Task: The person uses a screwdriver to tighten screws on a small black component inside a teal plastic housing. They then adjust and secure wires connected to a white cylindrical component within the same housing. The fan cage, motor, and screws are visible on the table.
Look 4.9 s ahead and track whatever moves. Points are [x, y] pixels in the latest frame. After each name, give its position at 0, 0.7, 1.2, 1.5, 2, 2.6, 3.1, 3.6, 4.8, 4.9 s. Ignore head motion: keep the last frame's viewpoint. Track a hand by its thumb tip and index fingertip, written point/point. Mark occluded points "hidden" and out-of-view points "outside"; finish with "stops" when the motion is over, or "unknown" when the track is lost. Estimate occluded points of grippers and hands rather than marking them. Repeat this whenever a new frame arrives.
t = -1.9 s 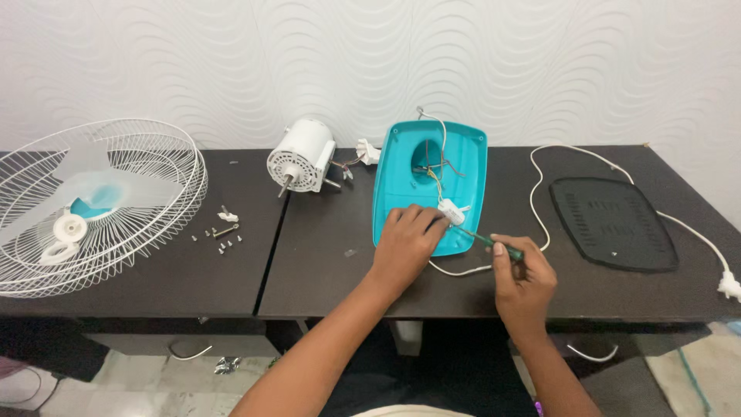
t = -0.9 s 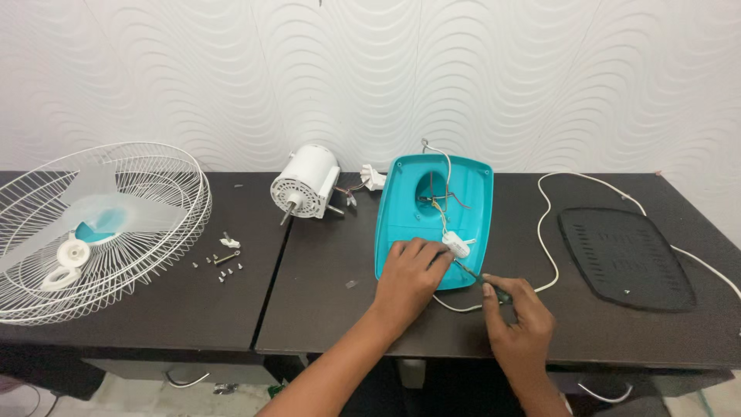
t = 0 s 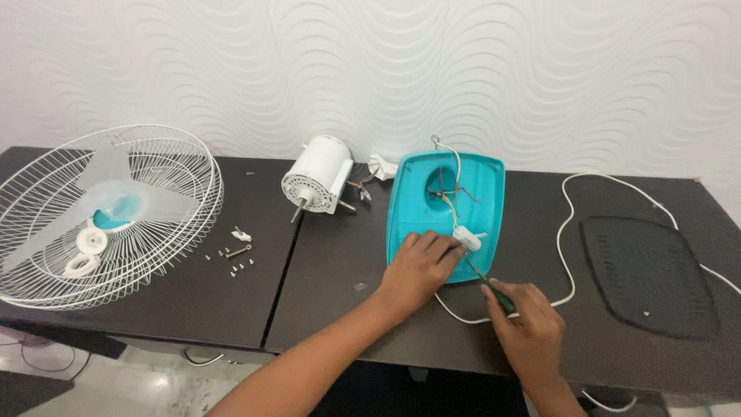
green-handled screwdriver: [490, 286] [509, 293] [506, 252] [491, 234] [488, 238] [495, 258] [488, 260] stops
left hand: [447, 264]/[463, 246] [458, 254]/[471, 242] [454, 245]/[464, 229] [453, 244]/[461, 225] [446, 248]/[458, 231] stops
right hand: [489, 291]/[498, 282] [504, 291]/[512, 293] [503, 255]/[514, 254] [488, 234]/[495, 231] [481, 242]/[488, 238] [493, 261]/[491, 251] [484, 261]/[484, 250] stops

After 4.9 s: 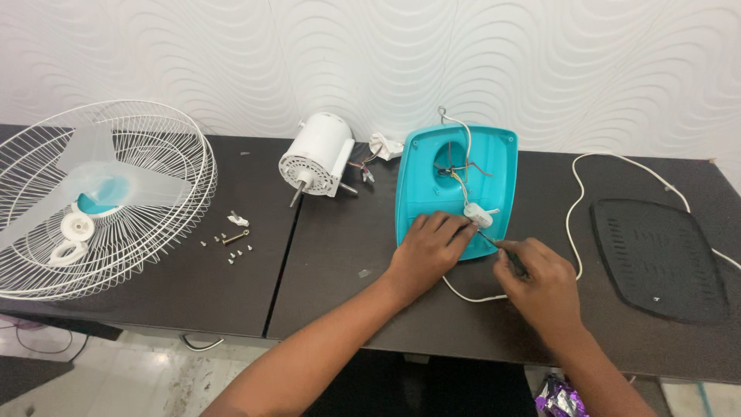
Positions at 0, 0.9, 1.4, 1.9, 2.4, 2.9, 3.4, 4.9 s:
right hand: [500, 257]/[500, 246] [492, 259]/[504, 250] [489, 260]/[505, 257] [489, 256]/[506, 258] [490, 258]/[500, 255] [496, 259]/[502, 253] [494, 259]/[499, 254] [495, 265]/[507, 261]

